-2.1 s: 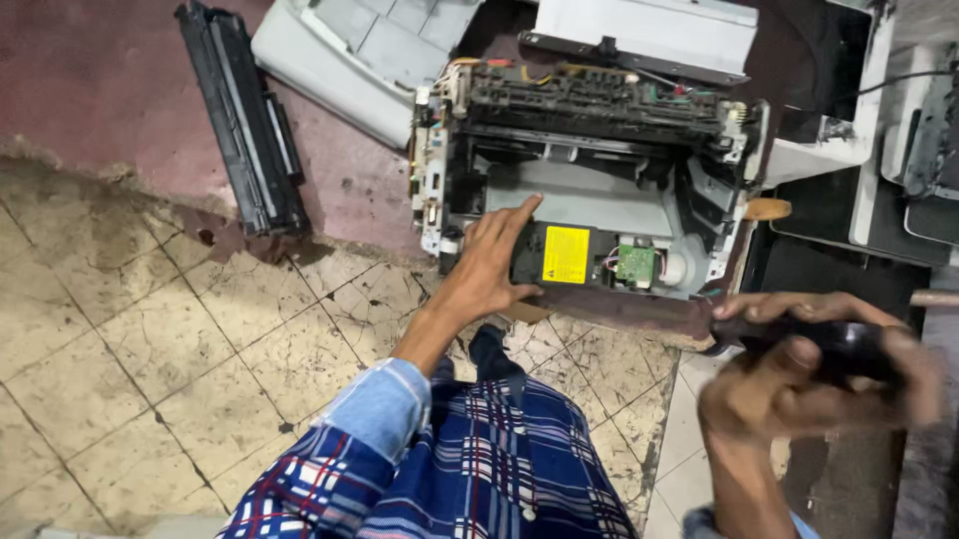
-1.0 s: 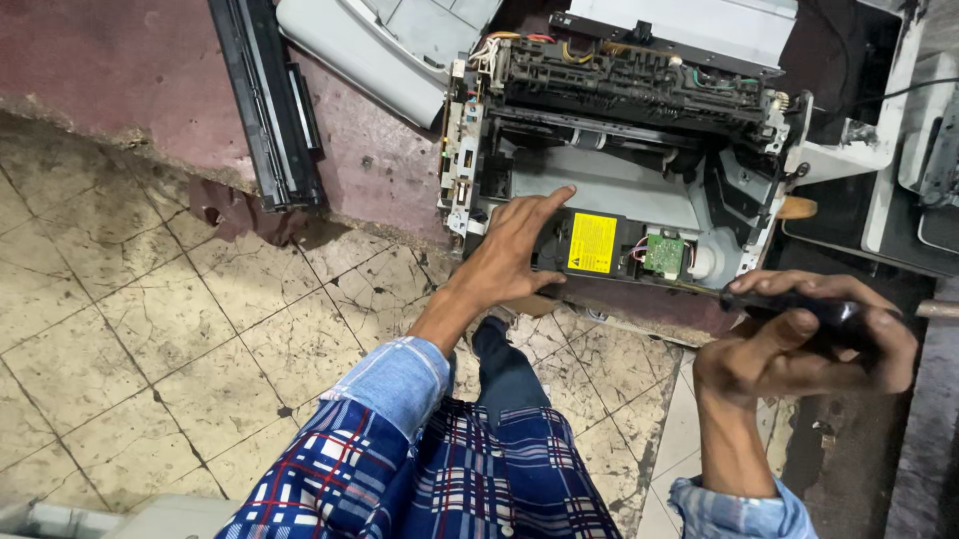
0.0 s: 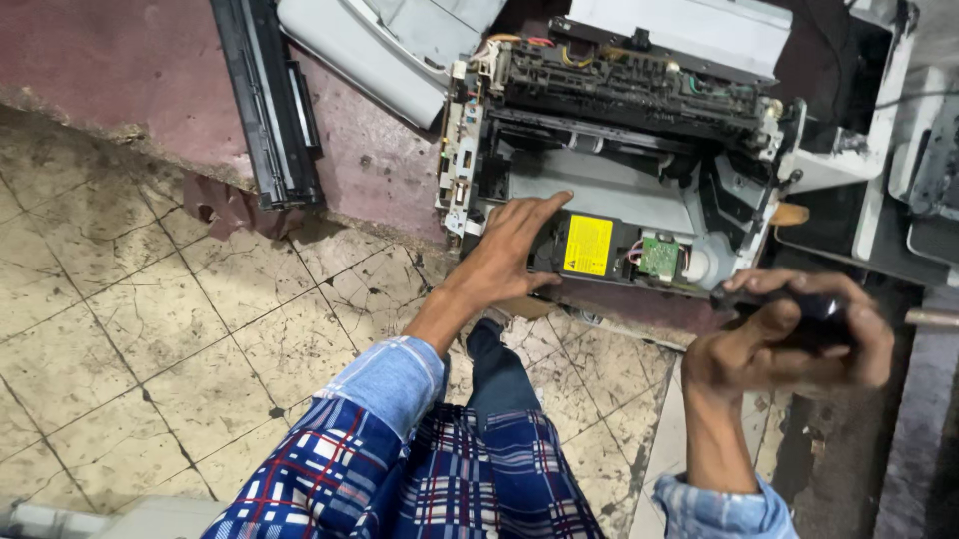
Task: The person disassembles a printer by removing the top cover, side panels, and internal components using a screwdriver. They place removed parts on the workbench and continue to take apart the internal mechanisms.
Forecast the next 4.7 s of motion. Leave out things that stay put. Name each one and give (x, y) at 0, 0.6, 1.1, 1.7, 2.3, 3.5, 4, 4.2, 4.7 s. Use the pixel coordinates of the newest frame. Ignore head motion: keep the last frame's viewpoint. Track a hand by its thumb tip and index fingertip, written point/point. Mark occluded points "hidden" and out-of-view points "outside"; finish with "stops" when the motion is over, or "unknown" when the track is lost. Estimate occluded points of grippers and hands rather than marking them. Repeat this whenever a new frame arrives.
black-handled screwdriver: (772, 308) (773, 301) (804, 286) (763, 311) (728, 330) (730, 308) (752, 317) (731, 300) (759, 274)
left hand: (560, 291)/(566, 193) (557, 286)/(564, 190) (551, 284)/(563, 180) (528, 278)/(523, 172) (540, 279)/(551, 185) (650, 295)/(661, 274) (649, 310)/(666, 283) (637, 290)/(643, 267) (623, 283)/(619, 260)
right hand: (790, 301)/(840, 314) (895, 305)/(814, 288) (907, 305)/(790, 260) (687, 292)/(740, 277) (665, 298)/(703, 262) (663, 290)/(696, 264) (680, 284)/(723, 250) (657, 278)/(687, 253) (685, 267)/(692, 258)

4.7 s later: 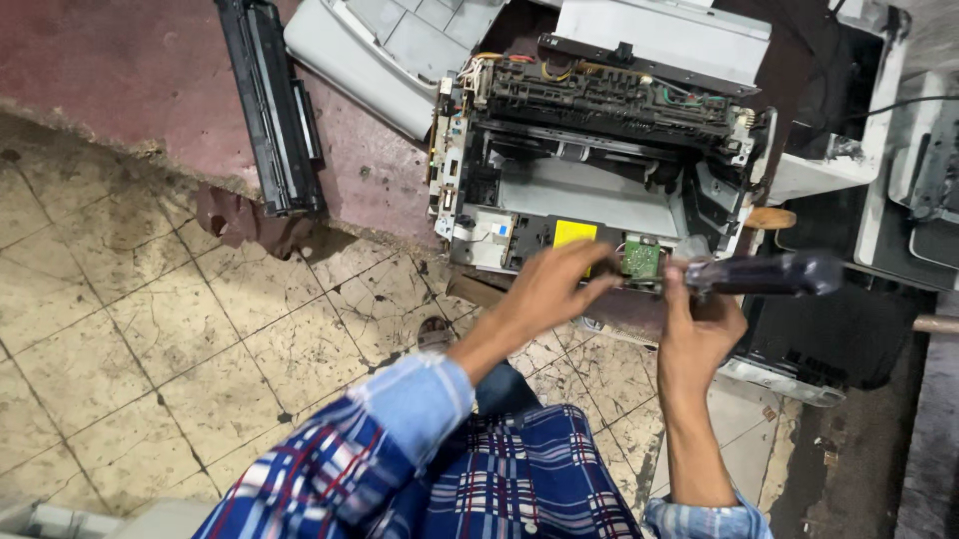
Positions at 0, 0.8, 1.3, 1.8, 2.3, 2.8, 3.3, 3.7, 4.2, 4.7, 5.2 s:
black-handled screwdriver: (742, 275) (744, 309) (790, 379) (901, 446) (921, 413) (619, 310) (584, 289) (586, 295) (588, 299) stops
left hand: (614, 286)/(611, 264) (599, 292)/(621, 296) (617, 300)/(643, 299) (662, 323)/(665, 330) (656, 327)/(673, 345) (505, 296)/(512, 285) (498, 276)/(509, 278) stops
right hand: (671, 269)/(678, 260) (676, 287)/(684, 281) (709, 338)/(719, 339) (810, 378)/(814, 384) (828, 345)/(825, 351) (550, 286)/(563, 277) (530, 274)/(540, 264) (529, 275)/(538, 271) (535, 281)/(548, 272) (534, 280)/(552, 272) (528, 279)/(542, 270)

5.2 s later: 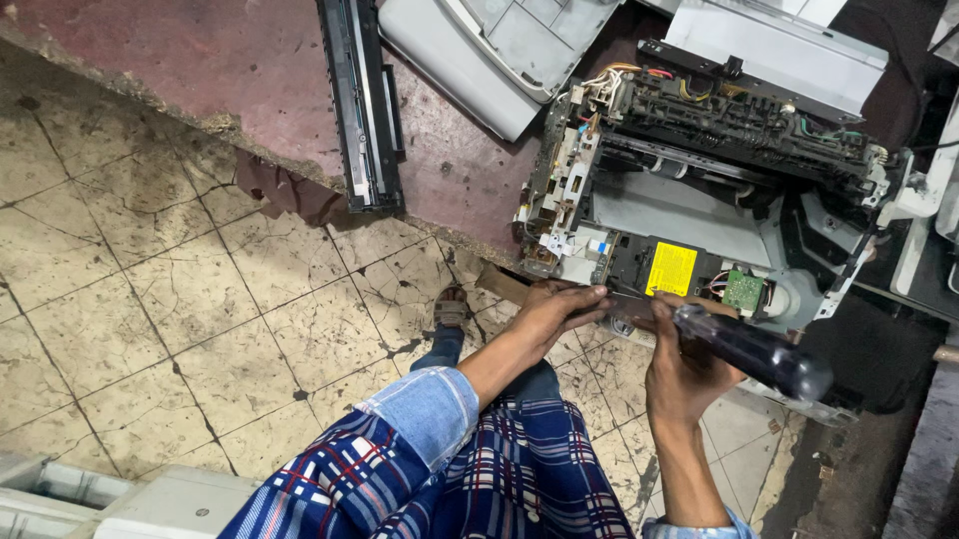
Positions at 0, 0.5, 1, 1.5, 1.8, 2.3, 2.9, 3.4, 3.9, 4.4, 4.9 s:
black-handled screwdriver: (727, 338) (728, 324) (728, 328) (721, 325) (690, 307) (710, 312) (747, 317) (765, 327) (791, 303) (762, 314) (727, 326)
left hand: (595, 290)/(600, 289) (594, 290)/(597, 288) (584, 316)/(580, 306) (596, 306)/(602, 275) (610, 304)/(640, 279) (626, 299)/(641, 286) (617, 303)/(653, 289) (625, 306)/(640, 295) (635, 292)/(651, 283) (646, 310)/(649, 297) (615, 315)/(632, 305)
right hand: (654, 305)/(671, 298) (657, 298)/(669, 295) (658, 297)/(668, 294) (652, 299)/(666, 293) (639, 296)/(657, 280) (747, 305)/(679, 322) (853, 314)/(735, 300) (807, 317)/(676, 329) (827, 312)/(767, 251) (804, 287)/(744, 293) (828, 317)/(699, 293)

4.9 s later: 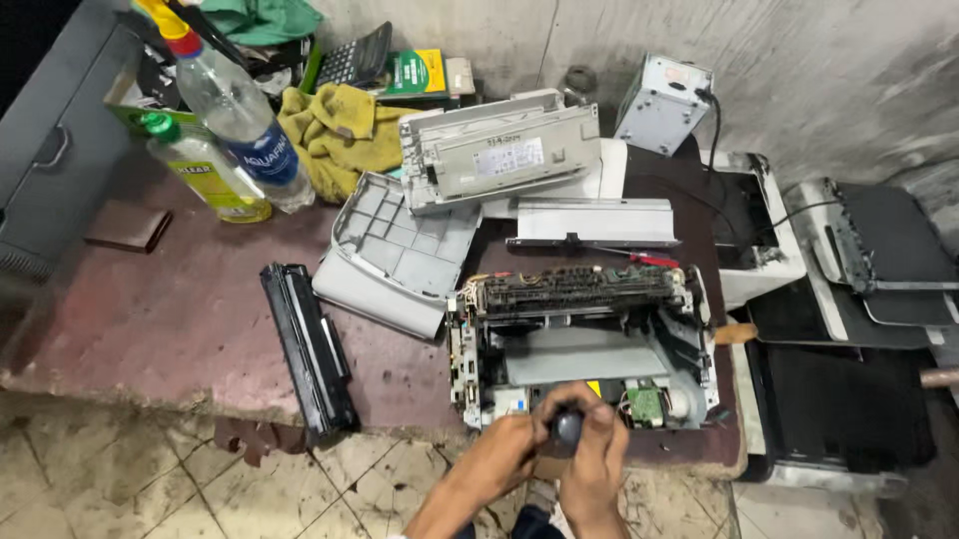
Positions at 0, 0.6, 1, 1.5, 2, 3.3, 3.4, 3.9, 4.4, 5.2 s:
black-handled screwdriver: (565, 428) (580, 426) (592, 430) (553, 398) (580, 409) (594, 417) (601, 415) (594, 404) (561, 400) (573, 407)
left hand: (532, 447)/(540, 433) (540, 442)/(550, 434) (544, 438)/(559, 424) (539, 428)/(538, 399) (516, 430)/(550, 408) (525, 436)/(563, 408) (529, 439)/(564, 412) (549, 419)/(552, 394) (516, 430)/(542, 405) (545, 427)/(549, 392)
right hand: (610, 398)/(547, 409) (583, 430)/(561, 437) (634, 409)/(576, 419) (533, 425)/(554, 395) (563, 428)/(568, 405) (630, 430)/(596, 389) (655, 418)/(589, 402) (625, 394)/(572, 437) (595, 353)/(561, 392) (544, 420)/(550, 400)

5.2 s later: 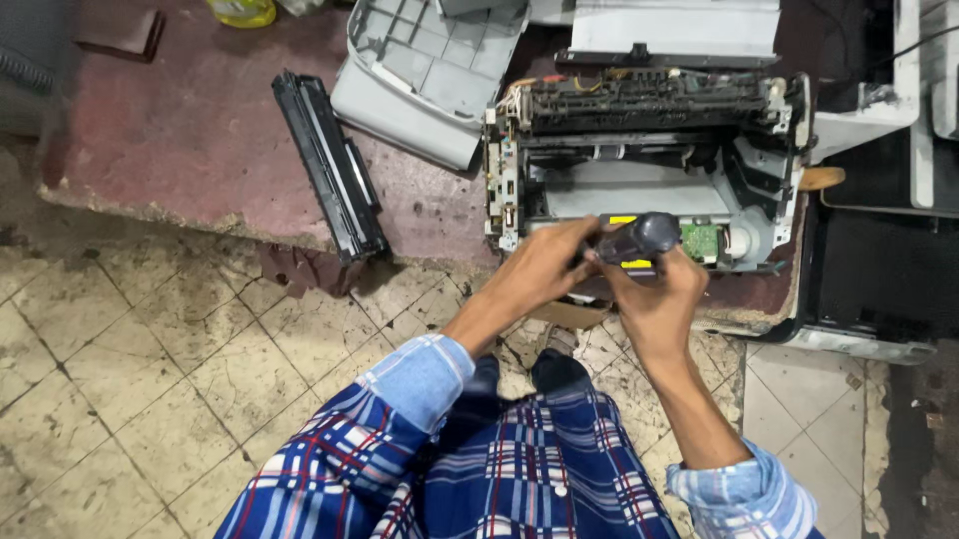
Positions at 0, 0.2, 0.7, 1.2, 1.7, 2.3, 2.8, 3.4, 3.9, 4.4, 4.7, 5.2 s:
black-handled screwdriver: (632, 241) (638, 245) (663, 251) (674, 262) (656, 249) (665, 222) (794, 269) outside outside outside outside (657, 176)
left hand: (591, 267)/(601, 230) (579, 271)/(608, 244) (603, 273)/(602, 233) (598, 273)/(603, 248) (599, 273)/(611, 254) (570, 300)/(574, 287) (585, 291)/(616, 292) (670, 312)/(678, 306) (689, 306)/(700, 299) (723, 315)/(736, 299) (699, 329)/(700, 315) (569, 274)/(541, 217)
right hand: (595, 255)/(606, 232) (614, 268)/(630, 220) (605, 260)/(630, 226) (603, 262)/(616, 236) (612, 264)/(622, 236) (624, 252)/(641, 212) (707, 285)/(739, 240) (933, 363)/outside outside outside (919, 200)/outside (619, 178)/(694, 144)

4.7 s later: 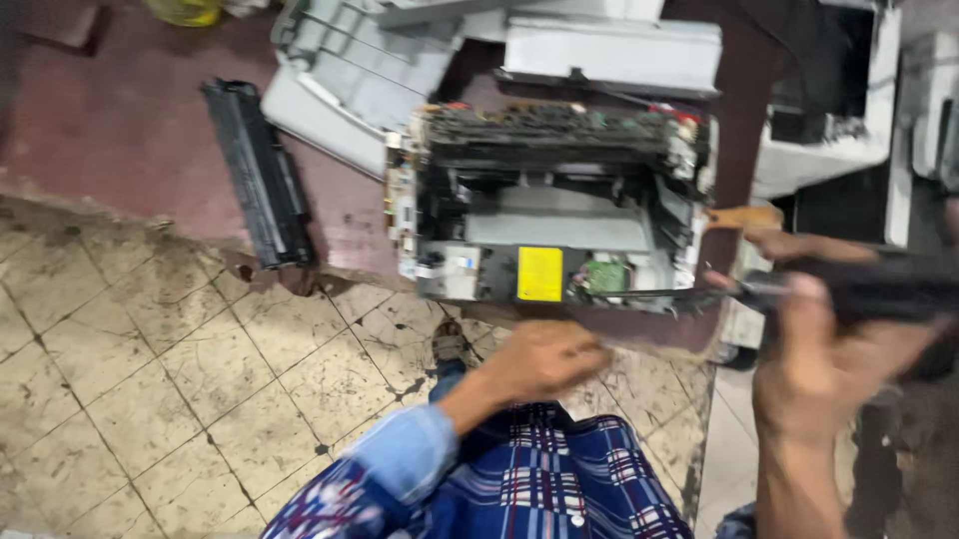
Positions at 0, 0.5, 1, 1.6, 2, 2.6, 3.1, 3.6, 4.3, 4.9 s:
black-handled screwdriver: (817, 290) (513, 228) (491, 216) (440, 215) (483, 234) (513, 204) (516, 195) (530, 209) (535, 211) (521, 225)
left hand: (601, 370)/(603, 357) (479, 303)/(457, 243) (476, 299)/(448, 240) (453, 279)/(447, 227) (476, 258)/(485, 239) (483, 256)/(479, 228) (493, 244)/(495, 220) (487, 248)/(497, 228) (477, 245)/(493, 226) (476, 247)/(494, 233)
right hand: (770, 277)/(939, 260) (494, 221)/(529, 204) (495, 210)/(516, 200) (483, 196)/(430, 187) (437, 237)/(469, 197) (485, 240)/(492, 221) (484, 232)/(500, 210) (488, 232)/(501, 207) (493, 232)/(502, 209) (481, 239)/(508, 180)

